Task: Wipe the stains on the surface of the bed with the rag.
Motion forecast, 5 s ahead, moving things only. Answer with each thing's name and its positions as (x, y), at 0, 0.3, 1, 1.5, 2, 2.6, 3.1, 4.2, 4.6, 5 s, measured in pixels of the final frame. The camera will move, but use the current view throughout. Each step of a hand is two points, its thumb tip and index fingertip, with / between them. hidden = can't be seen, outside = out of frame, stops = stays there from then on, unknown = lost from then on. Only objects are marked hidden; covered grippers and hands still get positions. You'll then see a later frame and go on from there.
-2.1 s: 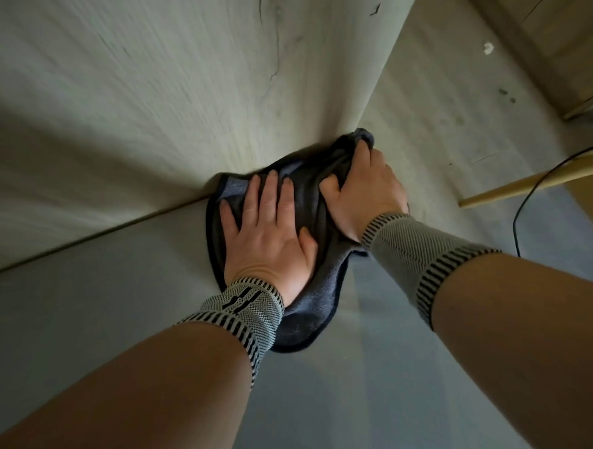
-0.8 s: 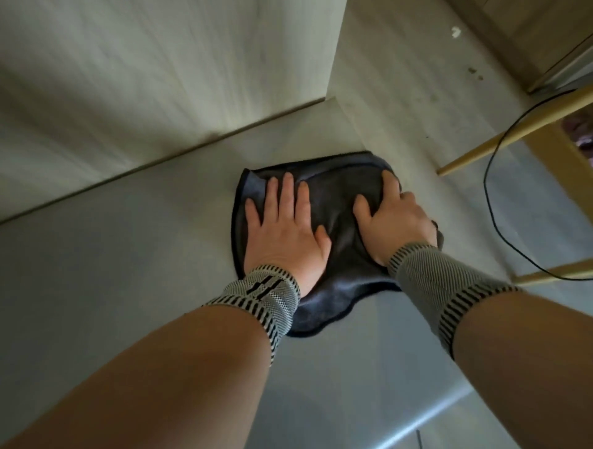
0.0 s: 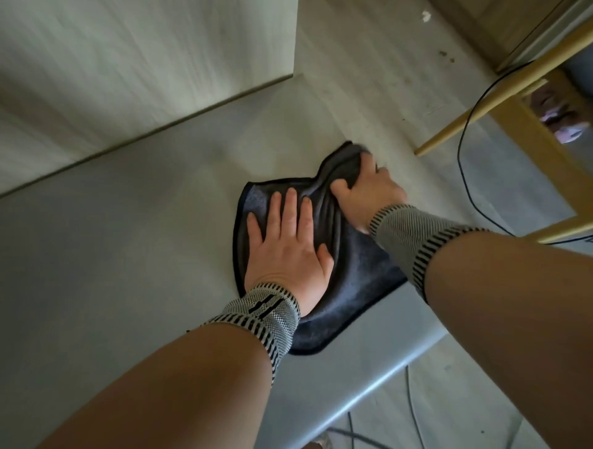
dark gray rag: (329, 250) (334, 253) (359, 309) (356, 345) (258, 421) (317, 374) (258, 386) (87, 347) outside outside
left hand: (321, 239)/(301, 190) (323, 241)/(305, 193) (355, 321)/(340, 263) (339, 402)/(341, 337) outside/(213, 417) (289, 427)/(278, 368) (235, 432)/(185, 354) (37, 376)/outside outside outside
right hand: (337, 178)/(365, 152) (365, 206)/(389, 184) (387, 284)/(418, 242) (411, 385)/(372, 315) outside/(266, 421) (338, 410)/(322, 326) (269, 354)/(292, 278) (75, 327)/(90, 250) outside outside

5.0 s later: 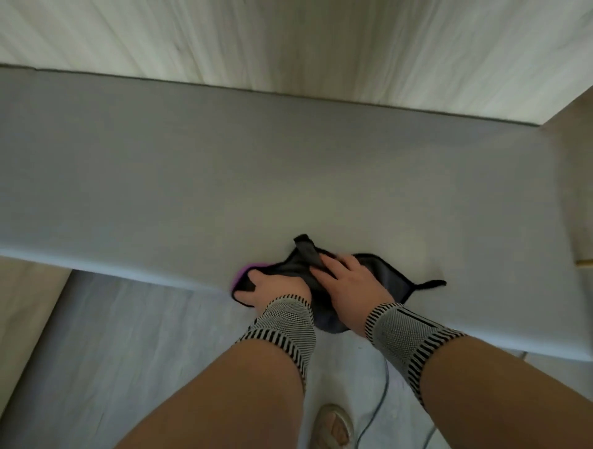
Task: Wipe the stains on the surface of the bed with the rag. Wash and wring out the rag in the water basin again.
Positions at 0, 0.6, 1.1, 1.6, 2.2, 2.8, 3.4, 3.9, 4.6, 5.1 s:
dark gray rag: (317, 282) (445, 180) hidden hidden hidden hidden hidden outside outside outside
left hand: (268, 284)/(254, 283) (403, 18)/(363, 82) unknown
right hand: (324, 295)/(309, 264) (552, 138)/(552, 136) unknown

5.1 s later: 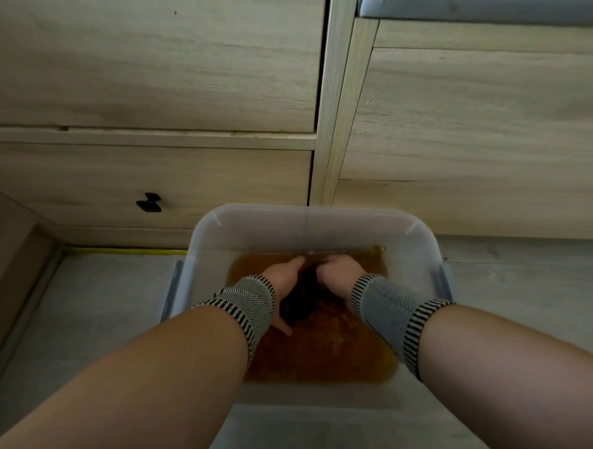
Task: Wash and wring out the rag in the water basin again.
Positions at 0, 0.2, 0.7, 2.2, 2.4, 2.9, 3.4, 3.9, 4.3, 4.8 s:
dark gray rag: (304, 294) (309, 277) (304, 307) (317, 290) (310, 299) (301, 284) (313, 306) (309, 286) (309, 292) (307, 278)
left hand: (306, 261)/(294, 278) (315, 239)/(325, 270) (282, 264)/(280, 273) (315, 255)/(313, 275) (290, 261)/(282, 274) (310, 249)/(320, 269) (297, 263)/(285, 275) (320, 245)/(336, 269) (275, 263)/(277, 268) (320, 238)/(336, 266)
right hand: (319, 275)/(315, 280) (305, 225)/(309, 245) (339, 301)/(338, 298) (331, 241)/(332, 265) (329, 297)/(343, 276) (297, 231)/(302, 252) (338, 293)/(338, 280) (302, 228)/(303, 252) (335, 290)/(338, 276) (299, 227)/(295, 246)

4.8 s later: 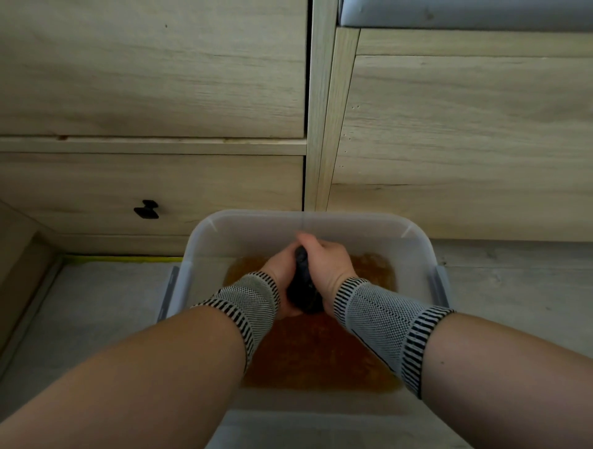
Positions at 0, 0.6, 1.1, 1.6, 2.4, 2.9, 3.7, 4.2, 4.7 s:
dark gray rag: (303, 282) (313, 304) (305, 298) (315, 306) (304, 296) (300, 292) (316, 257) (327, 269) (313, 265)
left hand: (316, 242)/(332, 270) (295, 266)/(281, 281) (304, 263)/(313, 279) (301, 262)/(289, 283) (276, 267)/(272, 278) (313, 252)/(323, 276) (290, 236)/(310, 267) (335, 243)/(339, 268) (326, 273)/(314, 272)
right hand: (295, 231)/(291, 251) (334, 294)/(326, 281) (301, 238)/(298, 268) (321, 280)/(317, 282) (340, 303)/(337, 287) (293, 236)/(290, 264) (328, 239)/(313, 233) (341, 239)/(329, 245) (319, 271)/(327, 217)

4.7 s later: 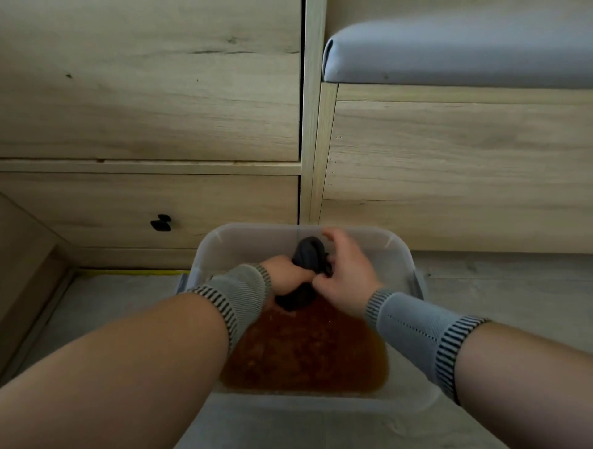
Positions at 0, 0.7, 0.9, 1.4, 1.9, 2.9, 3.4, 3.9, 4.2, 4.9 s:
dark gray rag: (307, 271) (315, 296) (330, 289) (307, 287) (333, 288) (316, 288) (326, 288) (321, 251) (304, 265) (324, 284)
left hand: (318, 279)/(308, 279) (322, 326)/(312, 312) (324, 298)/(323, 270) (326, 281)/(325, 298) (326, 288)/(320, 272) (332, 308)/(322, 307) (322, 294)/(316, 276) (329, 247)/(317, 264) (324, 242)/(326, 275) (327, 307)/(317, 308)
right hand: (312, 275)/(318, 229) (324, 305)/(314, 278) (332, 301)/(335, 301) (327, 302)/(306, 241) (331, 294)/(329, 286) (323, 284)/(315, 261) (331, 301)/(331, 295) (321, 272)/(323, 218) (315, 273)/(304, 220) (326, 281)/(319, 263)

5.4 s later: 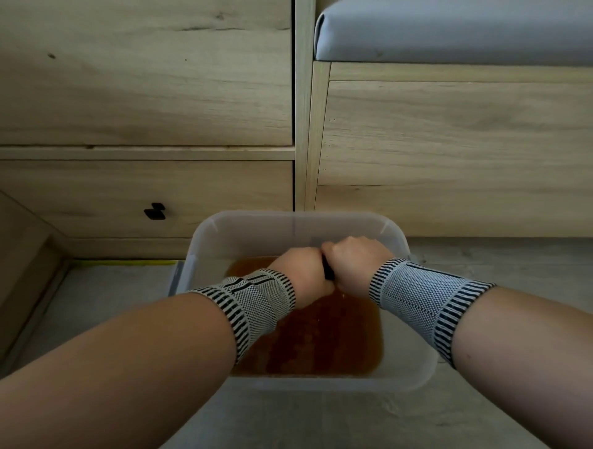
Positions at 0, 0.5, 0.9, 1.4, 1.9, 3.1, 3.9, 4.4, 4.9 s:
dark gray rag: (327, 268) (318, 262) (307, 254) (304, 250) (330, 255) (320, 263) (307, 227) (317, 217) (328, 213)
left hand: (330, 279)/(326, 268) (323, 268)/(314, 243) (324, 235)/(324, 253) (325, 245)/(324, 265) (330, 272)/(321, 271) (319, 273)/(315, 259) (318, 250)/(299, 240) (317, 226)/(307, 217) (315, 169)/(318, 196)
right hand: (332, 270)/(329, 254) (329, 273)/(317, 247) (329, 266)/(307, 216) (321, 251)/(299, 194) (336, 254)/(334, 240) (326, 270)/(327, 268) (343, 224)/(340, 198) (349, 196)/(350, 197) (339, 196)/(346, 214)

